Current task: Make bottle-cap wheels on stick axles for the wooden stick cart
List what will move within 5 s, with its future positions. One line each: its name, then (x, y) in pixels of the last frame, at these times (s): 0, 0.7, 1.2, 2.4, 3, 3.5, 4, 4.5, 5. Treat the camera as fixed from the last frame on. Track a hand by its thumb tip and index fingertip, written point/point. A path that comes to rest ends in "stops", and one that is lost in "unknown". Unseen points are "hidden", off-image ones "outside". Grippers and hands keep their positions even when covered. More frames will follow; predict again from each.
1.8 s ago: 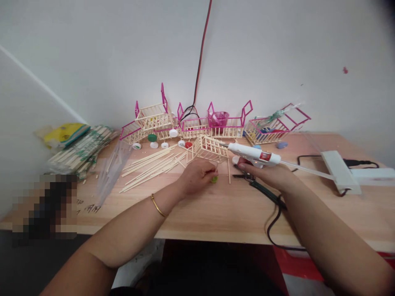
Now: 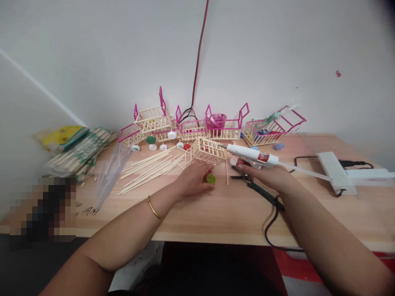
white hot glue gun: (254, 155) (256, 154) (274, 144) (274, 174) (278, 181) stops
green bottle cap with stick axle: (210, 178) (212, 177) (211, 178) (212, 176) (211, 176) (211, 176) (211, 176) (208, 168) (209, 164)
left hand: (214, 186)/(212, 178) (214, 182)/(214, 177) (216, 185)/(215, 177) (219, 182)/(214, 173) (218, 183)/(214, 173) (219, 182)/(214, 171) (212, 180)/(213, 175) (210, 172)/(214, 166) (212, 171)/(214, 160)
right hand: (237, 165)/(238, 165) (237, 165)/(238, 164) (249, 153)/(251, 154) (278, 184)/(274, 172) (264, 165)/(264, 169) (230, 162)/(235, 161) (231, 163)/(230, 155) (230, 138)/(234, 140) (225, 143)/(225, 144)

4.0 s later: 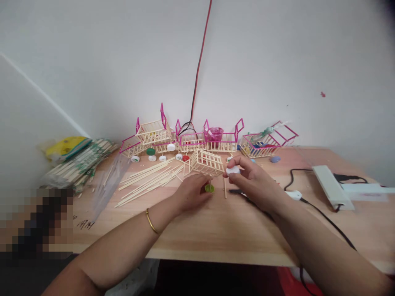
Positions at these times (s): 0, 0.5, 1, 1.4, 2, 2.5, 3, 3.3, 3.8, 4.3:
green bottle cap with stick axle: (209, 188) (207, 181) (207, 177) (206, 178) (205, 177) (208, 174) (207, 176) (207, 177) stops
white bottle cap: (233, 170) (232, 175) (230, 179) (230, 182) (221, 184) (226, 183) stops
left hand: (210, 193)/(212, 187) (208, 185)/(212, 179) (210, 184)/(212, 173) (214, 184)/(212, 174) (214, 182)/(212, 174) (211, 182)/(211, 172) (211, 183)/(209, 173) (211, 184)/(208, 173) (211, 183)/(209, 173) (212, 186)/(214, 175)
right hand: (228, 177)/(227, 169) (226, 153)/(230, 155) (222, 157)/(223, 157) (217, 182)/(215, 176) (210, 178)/(208, 177) stops

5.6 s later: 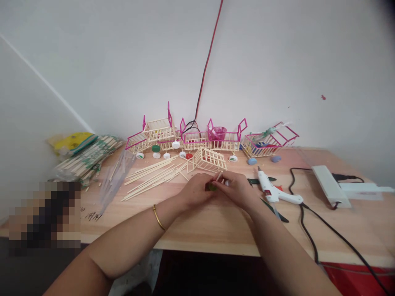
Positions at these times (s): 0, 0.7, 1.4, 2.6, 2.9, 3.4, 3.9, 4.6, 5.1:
left hand: (216, 191)/(219, 187) (216, 179)/(218, 170) (215, 180)/(213, 182) (213, 184)/(210, 186) stops
right hand: (215, 182)/(216, 186) (219, 178)/(215, 176) (214, 190)/(214, 190) (212, 191)/(213, 192) (211, 191)/(214, 192) (211, 191)/(215, 192) (210, 194)/(214, 191) (209, 194)/(213, 191) (211, 192)/(214, 191)

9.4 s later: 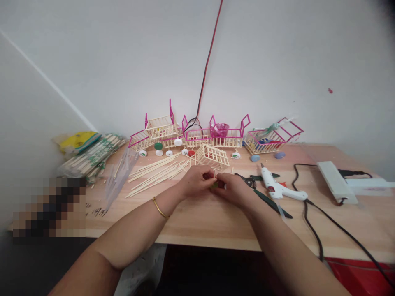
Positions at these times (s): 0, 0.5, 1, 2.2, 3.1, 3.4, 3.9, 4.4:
green bottle cap with stick axle: (214, 184) (214, 185) (211, 184) (212, 185) (213, 186) (213, 187) (214, 178) (216, 172)
left hand: (215, 180)/(212, 182) (220, 179)/(217, 174) (219, 175)/(215, 173) (218, 178)/(216, 181) (218, 179)/(212, 183) (219, 182)/(213, 185) (221, 178)/(219, 172) (221, 184)/(224, 168)
right hand: (214, 188)/(219, 189) (213, 184)/(216, 187) (212, 188)/(215, 188) (212, 187)/(217, 189) (212, 189)/(217, 189) (212, 191)/(216, 188) (212, 182)/(212, 181) (218, 177)/(217, 174)

